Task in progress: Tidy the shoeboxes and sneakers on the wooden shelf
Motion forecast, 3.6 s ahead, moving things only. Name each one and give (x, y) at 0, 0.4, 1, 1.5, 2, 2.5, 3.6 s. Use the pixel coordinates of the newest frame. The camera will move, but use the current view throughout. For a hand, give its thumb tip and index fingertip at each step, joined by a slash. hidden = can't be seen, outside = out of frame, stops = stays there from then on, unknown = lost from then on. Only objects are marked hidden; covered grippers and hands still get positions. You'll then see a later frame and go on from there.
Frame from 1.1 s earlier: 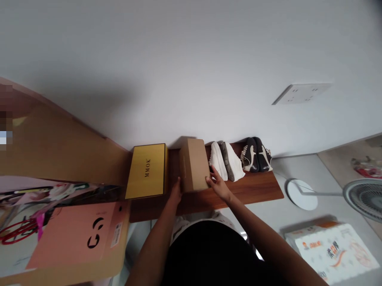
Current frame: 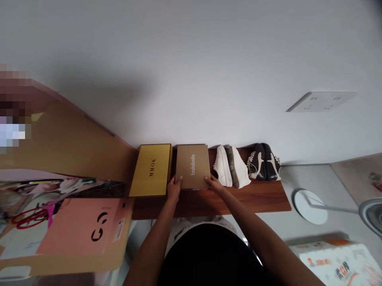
left hand: (181, 177)/(178, 174) (181, 175)/(178, 173) (225, 186)/(217, 178) (227, 185)/(224, 180) (227, 181)/(227, 179) (228, 179)/(228, 179) (260, 180)/(258, 174)

